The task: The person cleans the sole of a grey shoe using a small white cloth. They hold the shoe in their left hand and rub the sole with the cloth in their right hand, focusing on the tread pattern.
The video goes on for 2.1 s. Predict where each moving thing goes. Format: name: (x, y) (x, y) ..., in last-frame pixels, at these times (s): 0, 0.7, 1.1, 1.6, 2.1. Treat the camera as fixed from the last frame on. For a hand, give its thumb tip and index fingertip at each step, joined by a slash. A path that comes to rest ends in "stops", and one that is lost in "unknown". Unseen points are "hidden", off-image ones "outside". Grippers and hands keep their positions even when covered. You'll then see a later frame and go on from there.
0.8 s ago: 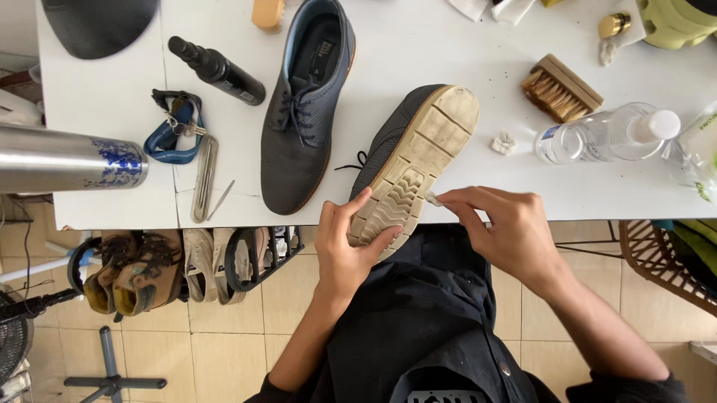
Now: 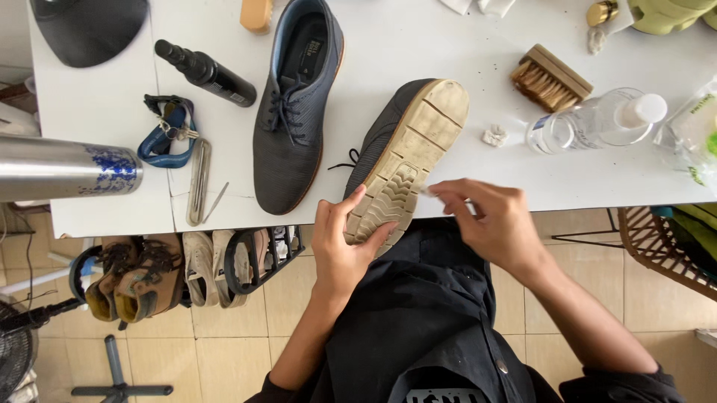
small white cleaning cloth: (425, 190) (420, 197) (412, 201) (404, 206) (434, 198)
right hand: (441, 197)/(429, 193) (437, 193)/(427, 199) (429, 208)/(409, 209) (429, 207)/(418, 210) (452, 198)/(437, 198)

